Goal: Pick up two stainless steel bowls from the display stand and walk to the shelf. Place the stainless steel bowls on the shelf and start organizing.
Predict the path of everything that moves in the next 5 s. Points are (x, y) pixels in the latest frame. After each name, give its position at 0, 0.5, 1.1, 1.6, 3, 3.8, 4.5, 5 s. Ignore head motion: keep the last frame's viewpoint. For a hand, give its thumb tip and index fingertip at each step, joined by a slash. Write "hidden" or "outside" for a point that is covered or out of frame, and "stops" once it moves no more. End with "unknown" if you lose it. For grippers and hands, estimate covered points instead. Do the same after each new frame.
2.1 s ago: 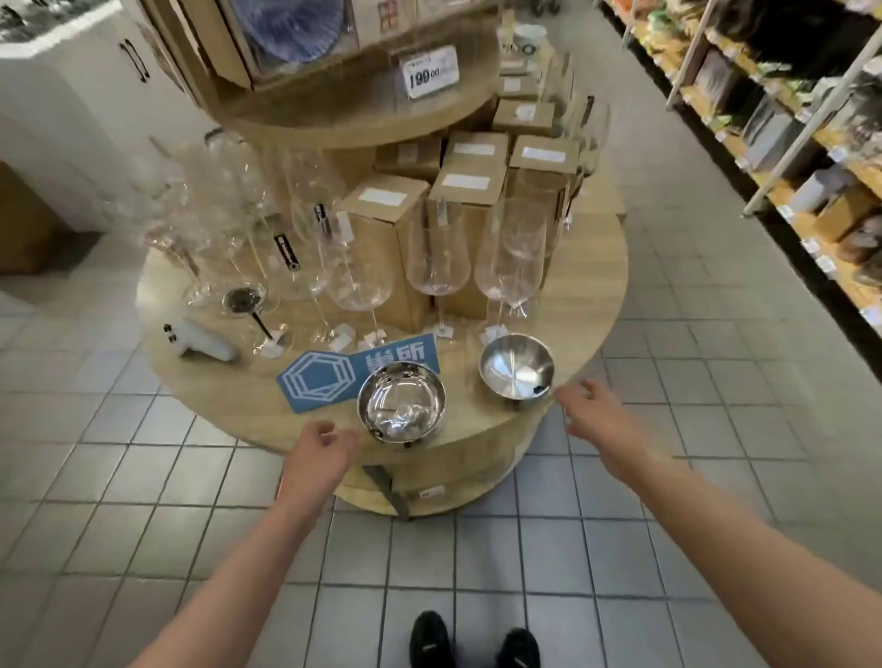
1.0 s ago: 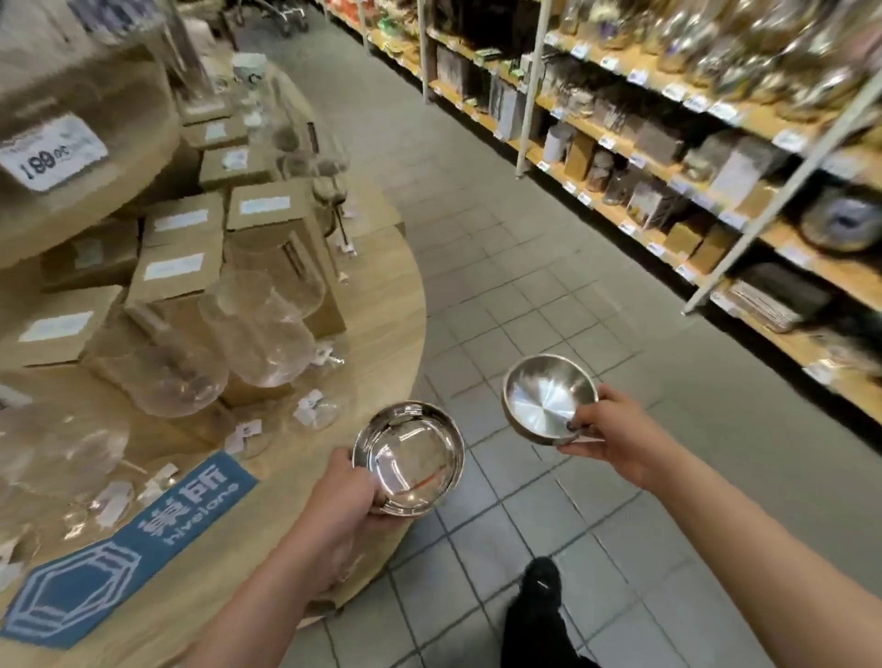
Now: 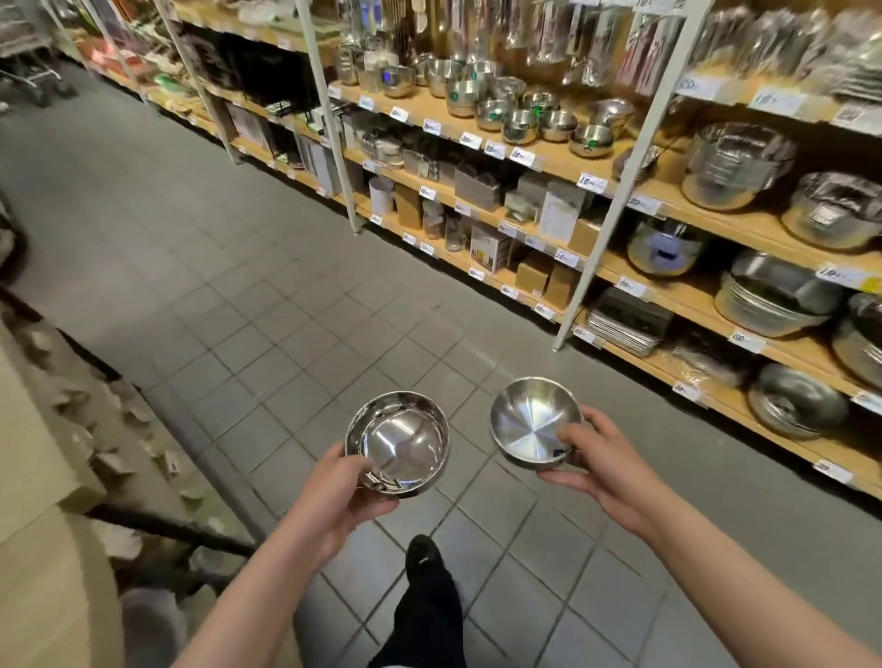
polished steel bowl: (397, 442) (387, 254) (390, 150) (381, 107) (416, 107) (418, 102) stops
brushed steel bowl: (536, 421) (506, 247) (478, 149) (447, 103) (427, 96) (427, 102) (430, 103) (455, 106)
left hand: (370, 470)/(376, 449) (372, 269)/(375, 256) (380, 161)/(383, 155) (373, 108)/(375, 106) (406, 100)/(410, 102) (404, 101)/(400, 97) (408, 100)/(407, 101) (427, 92)/(429, 90)
right hand: (552, 436)/(554, 411) (515, 259)/(522, 253) (487, 154)/(494, 155) (454, 112)/(459, 113) (429, 105)/(437, 100) (428, 110)/(437, 109) (429, 111)/(438, 111) (450, 113)/(461, 114)

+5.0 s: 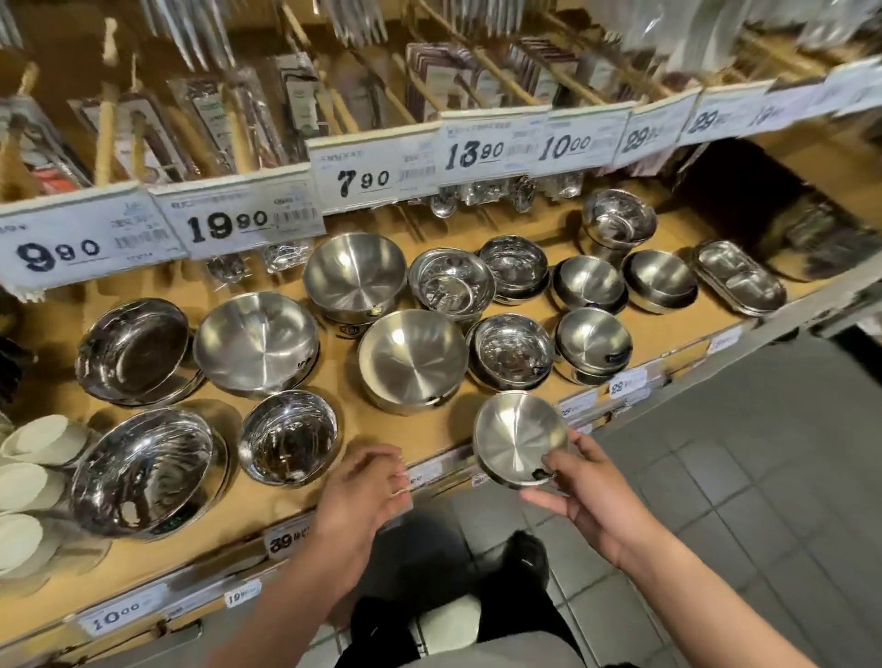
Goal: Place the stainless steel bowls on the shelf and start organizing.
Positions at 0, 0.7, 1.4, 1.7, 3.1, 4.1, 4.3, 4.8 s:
brushed steel bowl: (520, 438) (724, 335) (666, 329) (655, 329) (653, 327) (662, 352) (662, 352) hidden
brushed steel bowl: (594, 340) (594, 340) (588, 341) (586, 343) (605, 322) (649, 320) stops
left hand: (394, 464)/(400, 457) (592, 389)/(592, 383) (581, 365)/(576, 365) (582, 368)/(583, 371) (601, 345)/(588, 337) (635, 326)/(625, 320) (635, 327)/(629, 320) (638, 326)/(645, 323)
right hand: (537, 463)/(535, 436) (731, 354)/(726, 345) (668, 335)/(666, 327) (666, 336)/(661, 329) (668, 340)/(659, 341) (674, 318)/(670, 319) stops

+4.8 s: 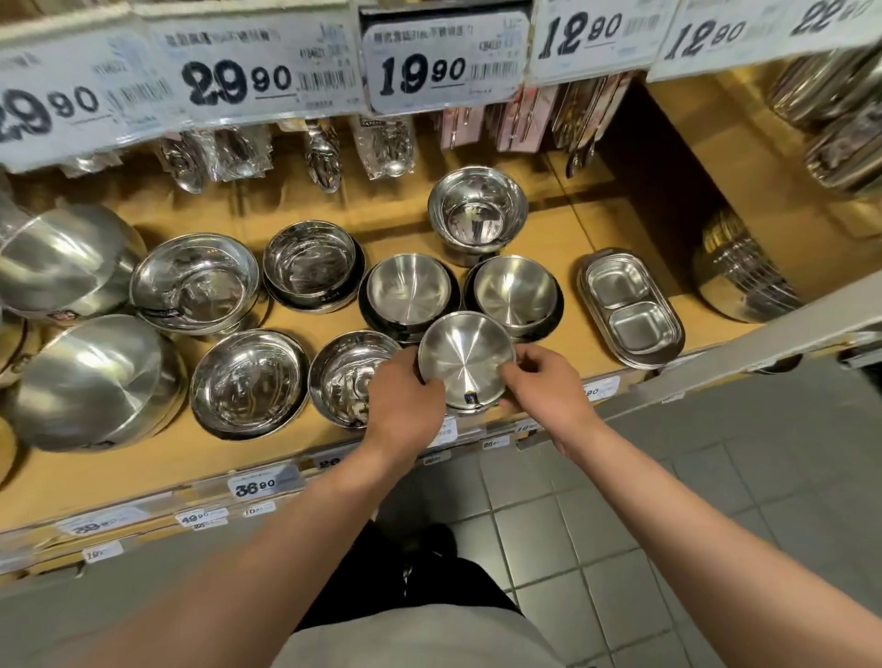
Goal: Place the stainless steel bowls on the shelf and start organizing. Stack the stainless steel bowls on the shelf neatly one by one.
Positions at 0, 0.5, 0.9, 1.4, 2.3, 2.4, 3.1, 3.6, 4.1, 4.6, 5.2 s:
brushed steel bowl: (466, 359) (472, 355) (472, 355) (482, 344) (497, 352) stops
brushed steel bowl: (515, 292) (515, 292) (515, 286) (563, 280) (514, 304) (506, 302) (242, 394) outside outside (16, 428) (454, 281)
wide-rimmed polished steel bowl: (531, 329) (527, 329) (535, 325) (583, 323) (563, 306) (560, 298) (376, 333) (84, 390) (92, 383) (108, 374) (108, 374)
left hand: (427, 375)/(441, 371) (446, 384)/(441, 369) (465, 383)/(448, 380) (474, 376)/(451, 365) (486, 329)/(474, 328) (480, 323)/(481, 330) (214, 455)/(229, 434) outside outside outside (421, 293)/(413, 305)
right hand: (501, 366)/(492, 361) (540, 314)/(536, 328) (544, 328)/(540, 318) (595, 318)/(598, 300) (568, 321)/(565, 292) (566, 314)/(567, 287) (417, 338)/(406, 326) (148, 400)/(144, 381) (122, 378)/(154, 372) (164, 360)/(173, 346) (493, 279)/(492, 269)

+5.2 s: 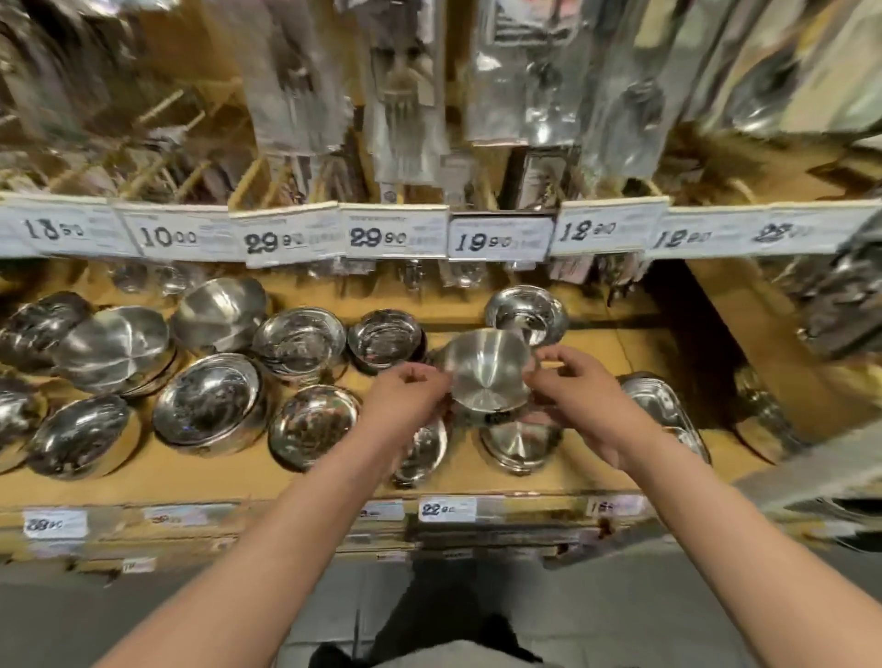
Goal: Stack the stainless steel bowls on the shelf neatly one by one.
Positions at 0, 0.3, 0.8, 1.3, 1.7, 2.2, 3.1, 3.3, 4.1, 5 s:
brushed steel bowl: (521, 461) (521, 461) (521, 461) (521, 461) (521, 461) (521, 461) (521, 461) (521, 461) (552, 431) (544, 424)
brushed steel bowl: (521, 438) (521, 438) (521, 438) (521, 438) (521, 438) (521, 438) (521, 438) (521, 438) (553, 420) (552, 412)
brushed steel bowl: (488, 370) (511, 401) (514, 410) (522, 404) (554, 392) (550, 391) (550, 388) (551, 390) (555, 379) (562, 386)
left hand: (458, 375)/(451, 384) (484, 411)/(493, 417) (480, 427)/(485, 424) (493, 410)/(497, 414) (517, 387)/(526, 399) (517, 393)/(524, 399) (515, 381)/(520, 394) (515, 380)/(525, 395) (519, 364)/(537, 377) (416, 392)/(422, 385)
right hand: (517, 374)/(519, 366) (547, 408)/(555, 391) (555, 415)/(555, 401) (554, 411)/(542, 406) (584, 396)/(569, 405) (585, 385)/(564, 398) (588, 393)/(579, 382) (586, 394)/(579, 386) (597, 378)/(575, 383) (597, 335)/(586, 339)

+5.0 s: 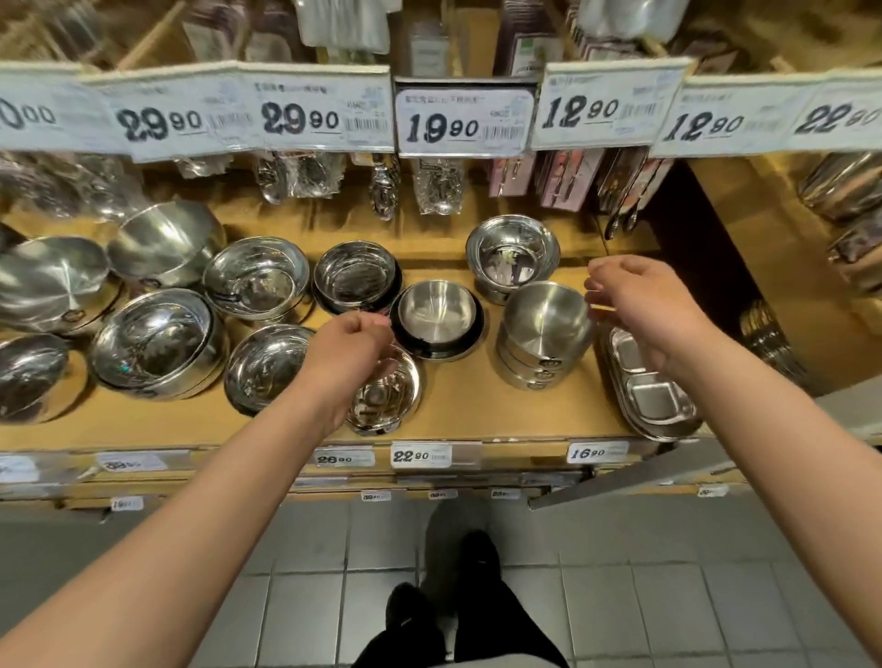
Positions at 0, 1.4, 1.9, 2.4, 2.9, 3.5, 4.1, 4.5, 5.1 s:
wide-rimmed polished steel bowl: (513, 252) (519, 240) (374, 285) (237, 332) (121, 301) (147, 320) (146, 330) (146, 331) (112, 373)
wide-rimmed polished steel bowl: (256, 277) (256, 277) (256, 277) (256, 277) (256, 277) (256, 277) (276, 279) (284, 260) (145, 327)
left hand: (385, 332)/(391, 325) (348, 327)/(354, 322) (204, 363)/(209, 358) (182, 356)/(162, 363) (69, 326)/(62, 318) (104, 352)/(86, 337) (98, 350)/(91, 343) (95, 347)/(102, 334) (55, 331)/(70, 337)
right hand: (593, 267)/(580, 272) (556, 243)/(559, 246) (413, 300)/(415, 302) (277, 347)/(306, 332) (185, 312)/(191, 308) (203, 306)/(200, 299) (278, 294)/(311, 311) (298, 283)/(292, 295) (181, 294)/(174, 306)

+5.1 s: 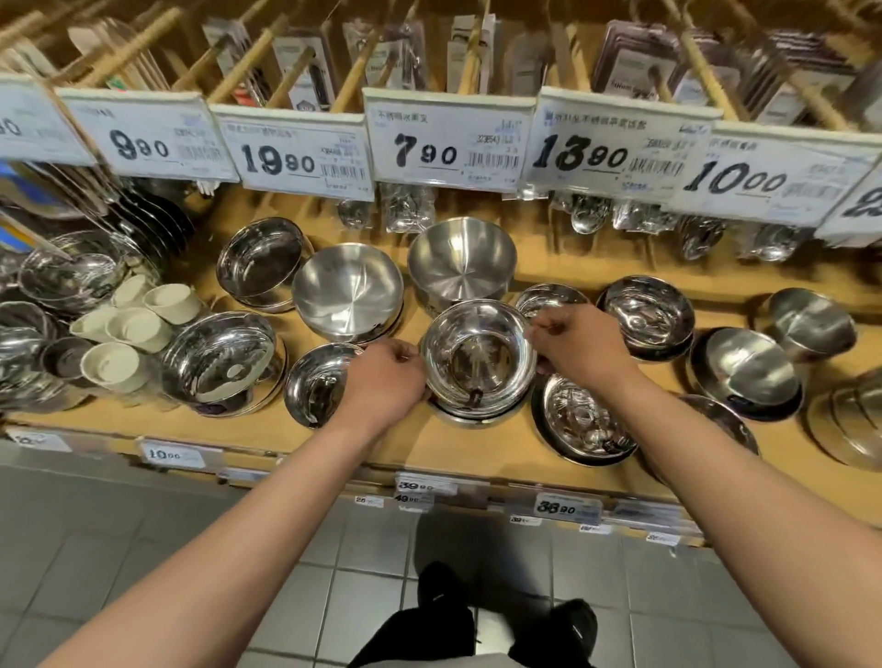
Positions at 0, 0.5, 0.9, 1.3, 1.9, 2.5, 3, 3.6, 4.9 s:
polished steel bowl: (714, 431) (714, 431) (687, 443) (689, 449) (659, 432) (632, 417) (614, 427) stops
polished steel bowl: (586, 415) (586, 415) (586, 415) (586, 415) (586, 415) (586, 415) (591, 402) (595, 408) (713, 420)
left hand: (424, 356)/(432, 363) (529, 391)/(538, 396) (597, 448)/(613, 465) (619, 435)/(620, 449) (611, 444)/(633, 444) (616, 485)/(622, 478) (586, 436)/(568, 432) (579, 427)/(553, 408) (680, 432)/(664, 416)
right hand: (526, 327)/(522, 339) (705, 411)/(708, 417) (710, 471)/(714, 472) (741, 485)/(738, 466) (736, 461)/(733, 440) (730, 453)/(716, 436) (745, 434)/(740, 430) (758, 444)/(751, 442) (767, 429)/(773, 420)

